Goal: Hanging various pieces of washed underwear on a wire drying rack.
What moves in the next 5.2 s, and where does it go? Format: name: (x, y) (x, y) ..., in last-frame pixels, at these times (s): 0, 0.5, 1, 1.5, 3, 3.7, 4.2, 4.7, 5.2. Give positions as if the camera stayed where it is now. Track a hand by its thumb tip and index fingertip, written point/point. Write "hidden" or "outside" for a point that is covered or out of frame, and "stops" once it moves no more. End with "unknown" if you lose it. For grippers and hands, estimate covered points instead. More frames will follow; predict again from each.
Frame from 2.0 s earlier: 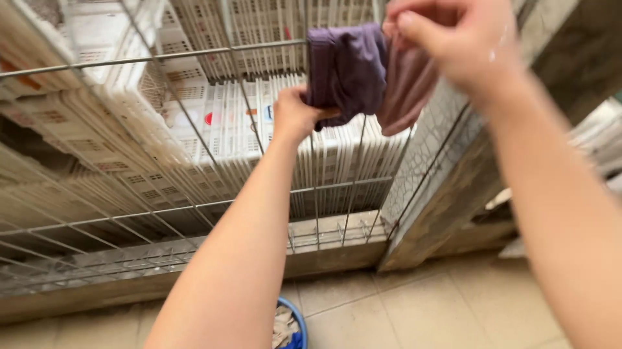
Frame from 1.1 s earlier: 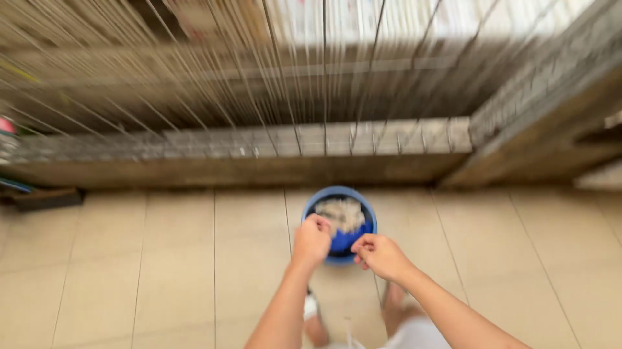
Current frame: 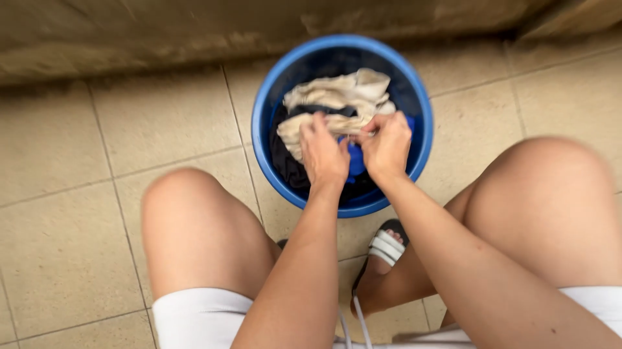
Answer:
beige underwear: (326, 127) (395, 129) hidden hidden hidden hidden hidden hidden hidden
left hand: (346, 142)/(323, 116) (402, 127)/(422, 123) unknown

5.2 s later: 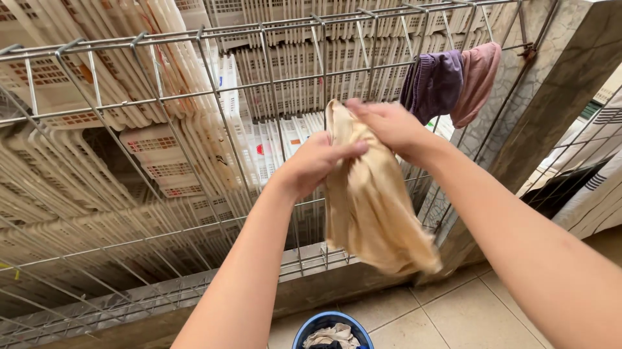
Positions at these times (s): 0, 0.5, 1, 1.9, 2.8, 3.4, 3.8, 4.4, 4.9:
beige underwear: (371, 199) (344, 187) (347, 166) (349, 175) (414, 159) (394, 54) (396, 53) (370, 31) (384, 112)
left hand: (363, 145)/(365, 151) (309, 114)/(319, 129) (335, 82)/(341, 107) (344, 118)/(346, 120) (404, 108)/(404, 138) (396, 33)/(390, 20) (379, 41)/(376, 39) (379, 44)/(368, 51) (382, 73)/(384, 62)
right hand: (352, 104)/(349, 125) (390, 195)/(381, 200) (411, 171)/(409, 176) (374, 163)/(355, 154) (430, 102)/(403, 108) (399, 53)/(416, 25) (401, 73)/(423, 67) (383, 85)/(392, 56) (393, 80)/(387, 67)

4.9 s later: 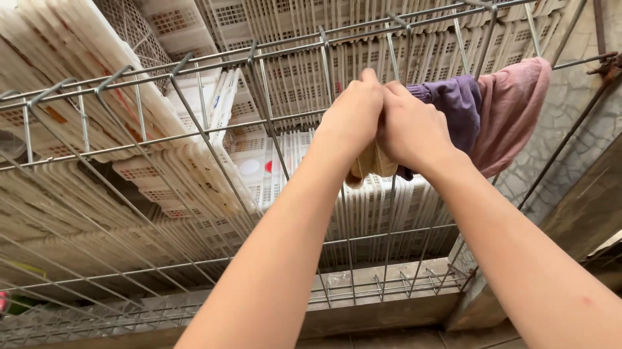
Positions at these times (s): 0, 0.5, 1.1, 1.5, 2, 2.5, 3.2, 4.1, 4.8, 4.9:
beige underwear: (371, 162) (370, 130) (381, 135) (385, 130) (422, 121) (413, 116) stops
royal blue underwear: outside outside outside outside outside outside outside outside (328, 348) (323, 328)
left hand: (374, 104)/(377, 88) (378, 126)/(371, 110) (359, 137)/(356, 115) (376, 141)/(369, 116) (382, 141)/(387, 101) (257, 334)/(259, 321) outside outside (312, 335)/(320, 336) (300, 316)/(307, 313)
right hand: (381, 119)/(377, 98) (388, 146)/(377, 159) (385, 162)/(363, 164) (376, 152)/(365, 150) (390, 176)/(380, 179) outside outside outside (334, 345)/(329, 343) (322, 324)/(320, 326)

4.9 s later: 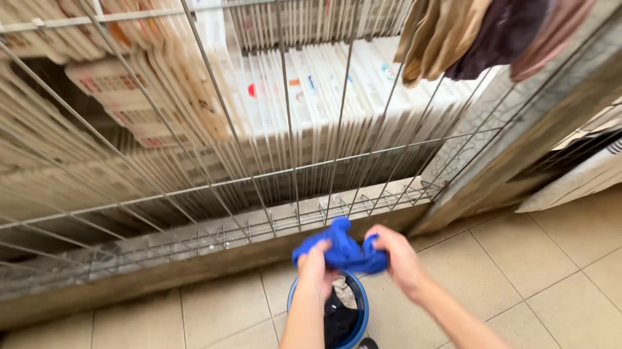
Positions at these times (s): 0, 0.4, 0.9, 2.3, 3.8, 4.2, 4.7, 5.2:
royal blue underwear: (342, 250) (342, 144) (382, 75) (423, 108) (344, 156) (380, 158) (355, 193) (384, 145)
left hand: (327, 240)/(330, 238) (311, 106)/(314, 108) outside outside (258, 126)/(251, 124) (392, 157)/(381, 150) (434, 98)/(429, 90) (482, 39)/(466, 29)
right hand: (374, 240)/(369, 243) (377, 190)/(378, 175) (470, 51)/(440, 65) (514, 116)/(509, 88) (484, 110)/(490, 93) (412, 60)/(403, 65) (496, 103)/(476, 114) (458, 144)/(419, 154)

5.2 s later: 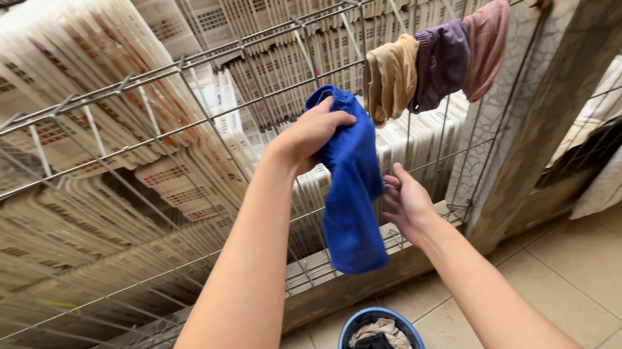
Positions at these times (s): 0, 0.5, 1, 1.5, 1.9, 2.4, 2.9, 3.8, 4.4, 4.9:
royal blue underwear: (350, 179) (354, 196) (366, 195) (379, 170) (378, 109) (362, 101) (333, 89) (336, 109) (341, 121) (347, 114)
left hand: (352, 116)/(352, 109) (353, 139)/(358, 126) (316, 143)/(326, 161) (313, 119)/(327, 122) (322, 55)/(333, 61) (284, 61)/(291, 63) (294, 45)/(303, 73) (299, 88)/(296, 93) (326, 86)/(306, 84) (327, 89)/(311, 67)
right hand: (397, 167)/(381, 180) (370, 152)/(341, 158) (360, 144)/(338, 154) (380, 102)/(345, 115) (411, 32)/(365, 48) (359, 59)/(348, 56) (311, 39)/(306, 36) (356, 64)/(366, 53) (333, 67)/(330, 57) (345, 71)/(338, 70)

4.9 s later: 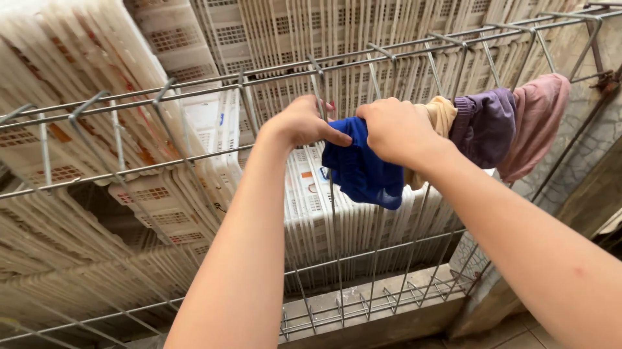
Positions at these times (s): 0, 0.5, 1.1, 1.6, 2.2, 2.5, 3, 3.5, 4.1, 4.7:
royal blue underwear: (363, 165) (357, 163) (357, 156) (381, 185) stops
dark charcoal underwear: outside outside outside outside outside outside outside outside outside (339, 325)
left hand: (344, 143)/(328, 111) (338, 150)/(326, 131) (336, 173)/(313, 127) (332, 323)/(329, 299) outside outside outside outside outside (328, 280)/(327, 254)
right hand: (372, 129)/(363, 124) (378, 131)/(362, 114) (358, 180)/(361, 128) (362, 340)/(364, 335) outside outside outside outside outside (360, 320)/(367, 306)

